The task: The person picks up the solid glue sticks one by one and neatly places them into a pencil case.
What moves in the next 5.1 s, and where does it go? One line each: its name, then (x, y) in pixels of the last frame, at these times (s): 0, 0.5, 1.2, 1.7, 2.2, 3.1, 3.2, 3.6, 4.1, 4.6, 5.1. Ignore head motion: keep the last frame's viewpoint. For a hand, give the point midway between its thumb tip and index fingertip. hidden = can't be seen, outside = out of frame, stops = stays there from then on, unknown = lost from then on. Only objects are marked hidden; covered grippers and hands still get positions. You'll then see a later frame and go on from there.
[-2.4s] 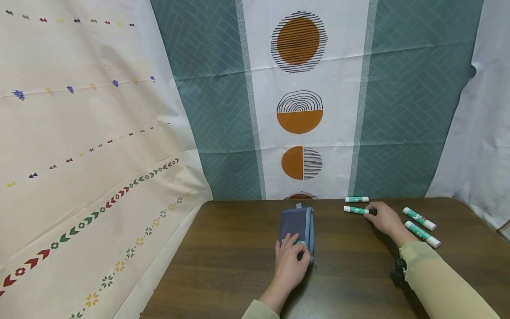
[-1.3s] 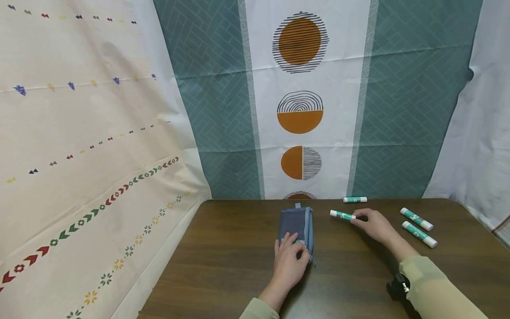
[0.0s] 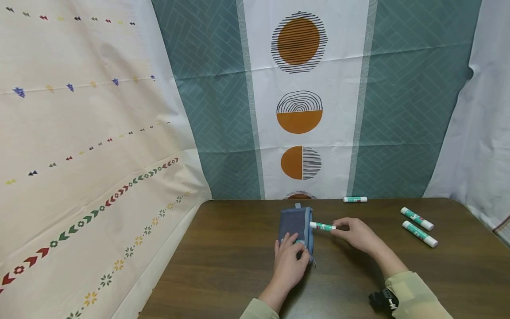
green and white glue stick: (323, 227) (317, 231) (309, 234) (304, 235) (300, 235) (298, 236) stops
right hand: (330, 230) (324, 236) (316, 238) (312, 236) (308, 237) (307, 238) (307, 238) (306, 238) (306, 238) (306, 239) (309, 234)

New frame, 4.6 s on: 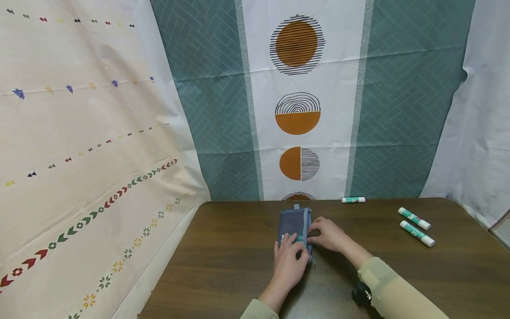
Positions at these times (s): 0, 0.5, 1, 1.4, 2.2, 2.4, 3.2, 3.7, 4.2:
right hand: (305, 239) (308, 234) (320, 223) (333, 212) (355, 202) stops

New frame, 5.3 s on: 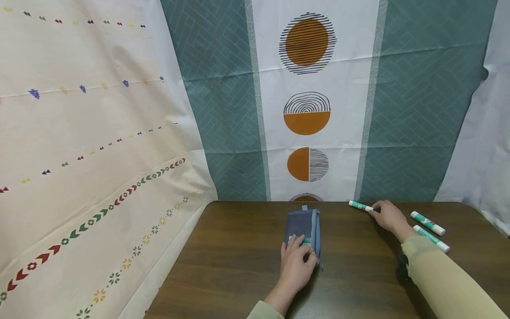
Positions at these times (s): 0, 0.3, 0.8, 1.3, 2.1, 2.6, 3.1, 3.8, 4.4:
green and white glue stick: (361, 206) (359, 209) (348, 215) (337, 222) (319, 231) (312, 232) (307, 233) (304, 234) (303, 235)
right hand: (372, 212) (369, 212) (357, 218) (346, 225) (327, 233) (320, 233) (316, 233) stops

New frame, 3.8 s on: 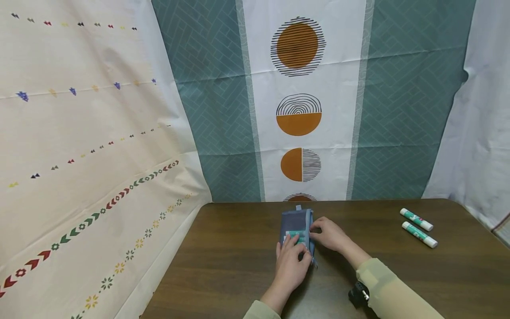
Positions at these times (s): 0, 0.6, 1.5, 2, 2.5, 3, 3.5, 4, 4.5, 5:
right hand: (307, 234) (307, 234) (306, 231) (317, 225) (336, 218) (364, 220) (393, 222) (418, 226) (427, 235) (429, 241)

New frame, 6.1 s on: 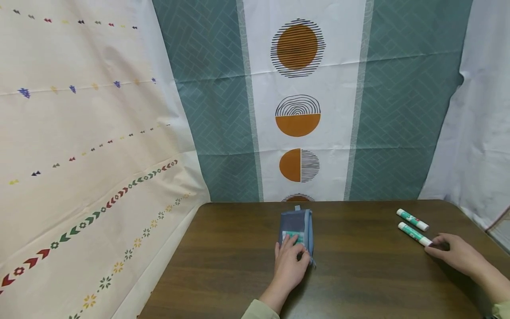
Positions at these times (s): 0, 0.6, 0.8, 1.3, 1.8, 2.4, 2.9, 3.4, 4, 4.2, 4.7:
green and white glue stick: (415, 234) (415, 233) (414, 233) (414, 233) (414, 233) (415, 233) (413, 232) (393, 227) (370, 221) (362, 220) (341, 220)
right hand: (427, 248) (427, 245) (427, 245) (428, 245) (430, 242) (431, 242) (430, 238) unknown

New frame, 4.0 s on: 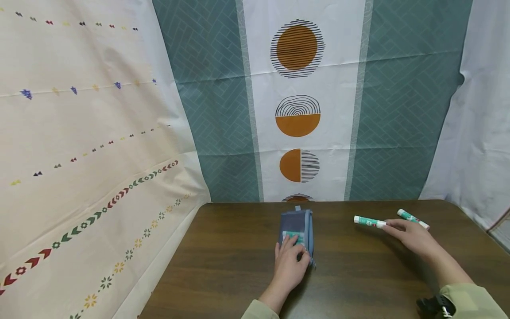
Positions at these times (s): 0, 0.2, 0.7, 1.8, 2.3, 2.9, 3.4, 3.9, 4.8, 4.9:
green and white glue stick: (370, 222) (362, 220) (341, 220) (314, 223) (306, 224) (299, 226) (296, 226) stops
right hand: (384, 225) (376, 222) (353, 222) (324, 224) (315, 225) (308, 226) stops

